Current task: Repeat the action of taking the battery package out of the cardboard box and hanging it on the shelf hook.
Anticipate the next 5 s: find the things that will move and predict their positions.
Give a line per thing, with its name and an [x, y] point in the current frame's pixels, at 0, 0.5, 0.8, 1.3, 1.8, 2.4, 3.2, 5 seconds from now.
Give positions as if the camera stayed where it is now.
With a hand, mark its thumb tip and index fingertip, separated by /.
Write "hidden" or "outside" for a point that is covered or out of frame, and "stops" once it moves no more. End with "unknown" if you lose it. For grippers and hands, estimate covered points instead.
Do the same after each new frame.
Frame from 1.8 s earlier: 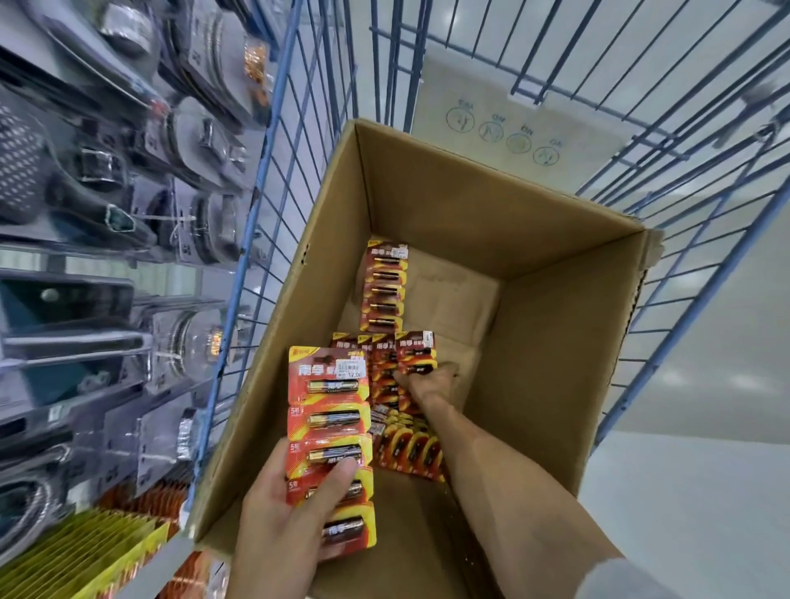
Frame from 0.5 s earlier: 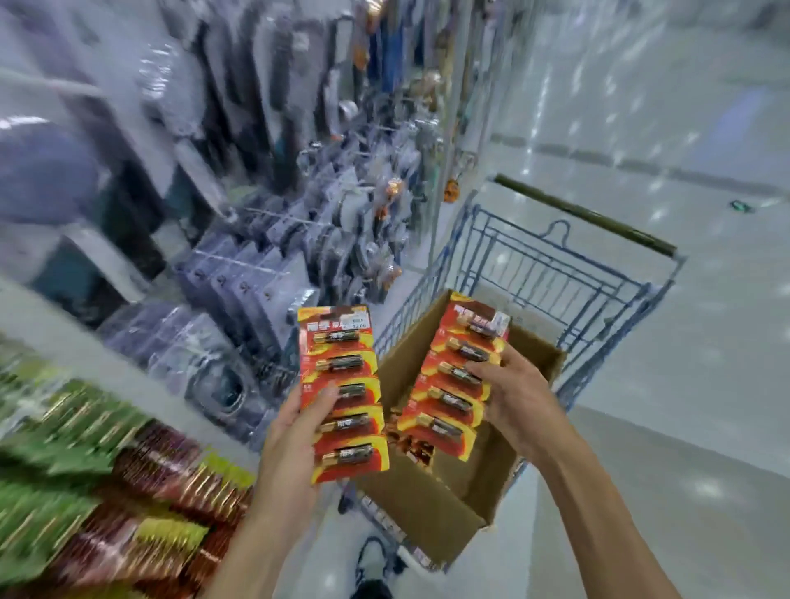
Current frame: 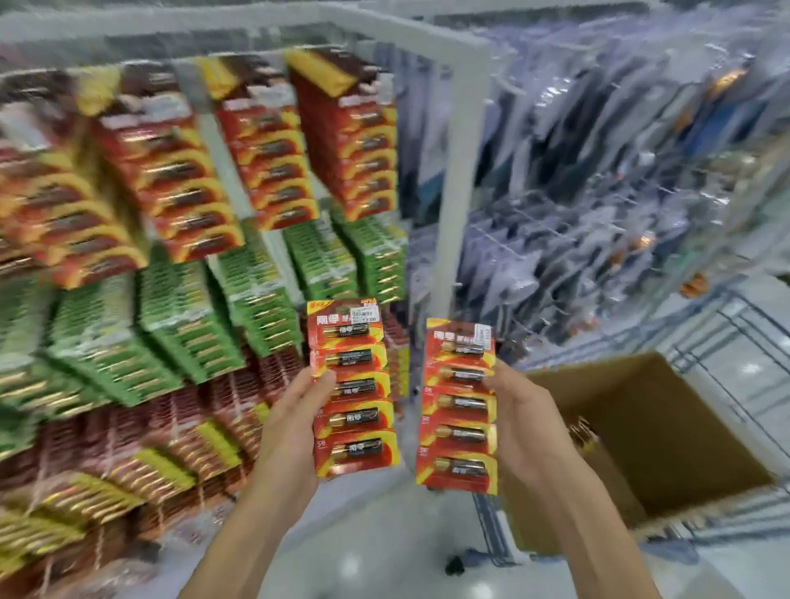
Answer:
red and yellow battery pack: [353, 388] outside outside outside outside outside outside hidden
red and yellow battery pack: [459, 405] [118, 424] outside outside outside outside outside hidden
left hand: [334, 373]/[346, 361] outside outside outside outside outside outside [220, 528]/[225, 518]
right hand: [475, 375]/[448, 367] [112, 387]/[102, 379] outside outside outside outside outside outside

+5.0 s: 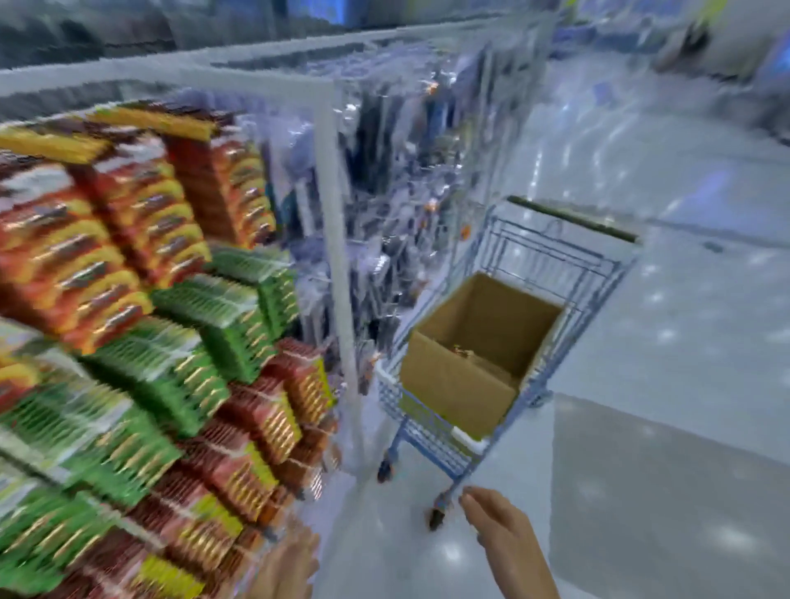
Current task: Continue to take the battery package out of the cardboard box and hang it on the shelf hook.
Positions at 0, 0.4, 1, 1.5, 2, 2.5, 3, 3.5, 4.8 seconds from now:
red and yellow battery pack: hidden hidden [462, 358] [462, 358] [462, 357] [467, 367] [469, 334] [463, 313] [462, 271]
red and yellow battery pack: hidden hidden [463, 395] [463, 395] [463, 395] [463, 395] [463, 395] [462, 392] [502, 283]
left hand: outside [411, 450]/[425, 452] [450, 326]/[457, 326] [467, 313]/[470, 315] [469, 363]/[456, 366] [471, 369]/[457, 372] [467, 339]/[466, 332] [479, 310]/[458, 321] [459, 265]/[454, 266]
right hand: [457, 504]/[454, 499] [551, 466]/[548, 462] [534, 352]/[529, 352] [512, 332]/[511, 334] [490, 357]/[491, 359] [488, 367]/[491, 366] [489, 367]/[488, 366] [452, 379]/[474, 402] [512, 269]/[504, 272]

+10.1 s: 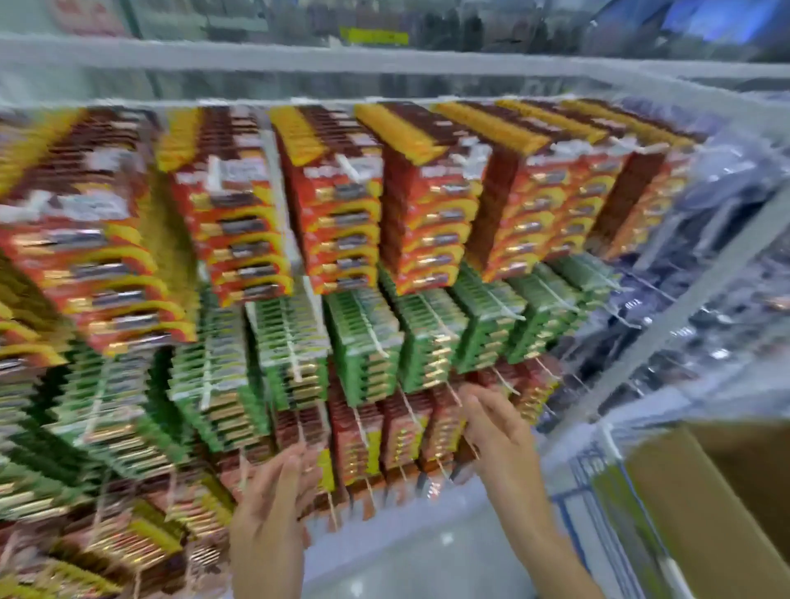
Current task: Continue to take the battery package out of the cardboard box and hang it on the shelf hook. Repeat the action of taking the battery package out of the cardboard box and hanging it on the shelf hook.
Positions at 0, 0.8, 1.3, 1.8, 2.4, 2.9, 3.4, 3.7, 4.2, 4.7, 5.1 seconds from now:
red and yellow battery pack: hidden hidden [683, 562] [683, 562] [683, 562] [670, 553] outside outside outside outside outside
red and yellow battery pack: hidden hidden hidden hidden hidden hidden [701, 551] [669, 567] [681, 553] [779, 469] outside
left hand: [302, 456]/[315, 449] [686, 527]/[707, 534] [782, 496]/outside [776, 456]/[781, 455] [728, 457]/[728, 456] [718, 467]/[713, 465] [691, 524]/[680, 525] [673, 558]/[638, 547] [685, 549]/[653, 538] [781, 472]/[770, 465] outside
right hand: [477, 403]/[467, 393] outside outside outside [697, 542]/[700, 551] [682, 550]/[685, 550] outside outside outside outside outside

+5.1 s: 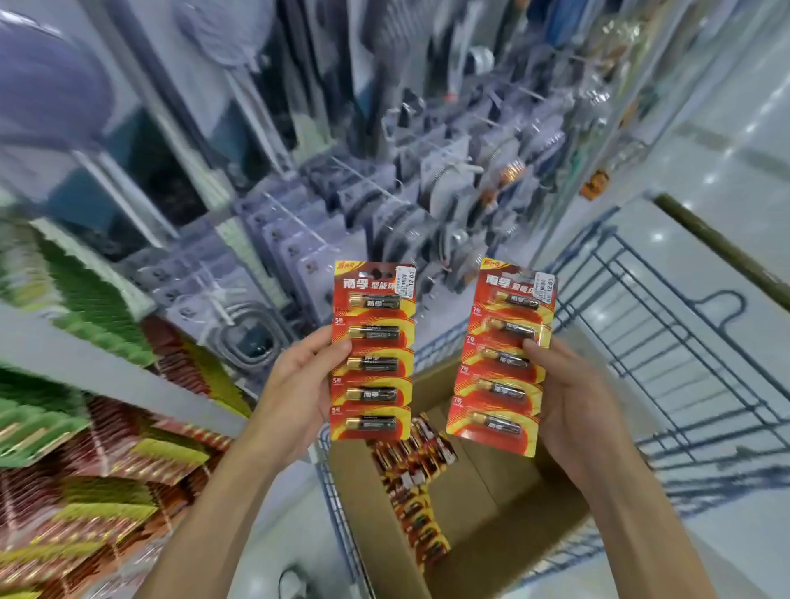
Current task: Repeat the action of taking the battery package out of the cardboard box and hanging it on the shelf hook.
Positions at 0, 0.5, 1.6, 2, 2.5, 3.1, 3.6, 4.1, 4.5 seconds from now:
red and yellow battery pack: [504, 358] [198, 380] outside outside hidden hidden outside outside outside
red and yellow battery pack: [373, 352] [64, 414] outside hidden hidden hidden hidden hidden hidden
left hand: [350, 344]/[370, 330] outside/[1, 381] unknown
right hand: [524, 346]/[505, 328] [206, 352]/[194, 353] outside outside unknown

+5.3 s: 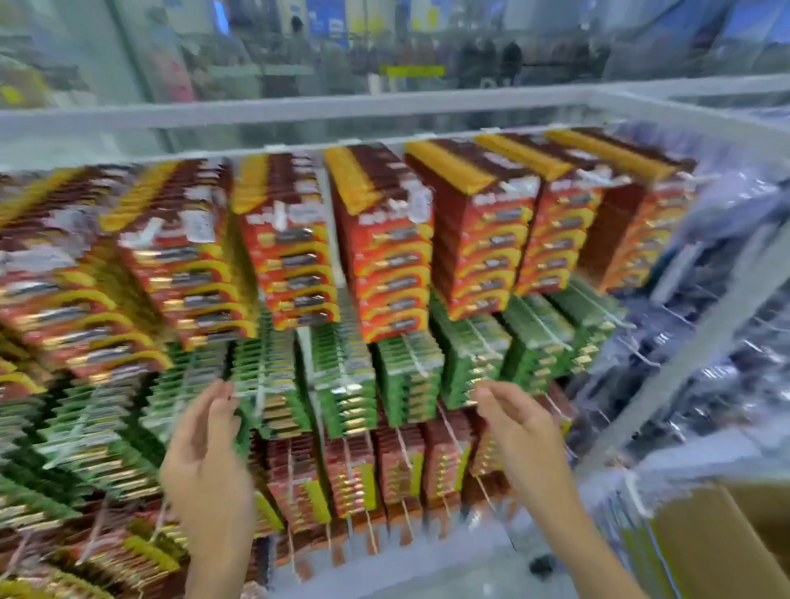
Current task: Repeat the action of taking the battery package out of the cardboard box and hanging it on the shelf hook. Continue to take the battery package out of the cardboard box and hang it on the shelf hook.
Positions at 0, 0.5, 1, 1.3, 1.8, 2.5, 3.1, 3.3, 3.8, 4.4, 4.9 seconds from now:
red and yellow battery pack: hidden hidden [676, 562] [676, 562] [676, 562] [676, 561] [787, 546] [766, 529] outside outside [585, 472]
left hand: [228, 403]/[236, 387] [537, 490]/[531, 486] outside outside [735, 564]/[725, 563] [720, 585]/[715, 578] outside outside outside outside [634, 485]/[632, 462]
right hand: [482, 401]/[473, 397] outside outside outside outside outside outside outside outside outside outside/[769, 439]

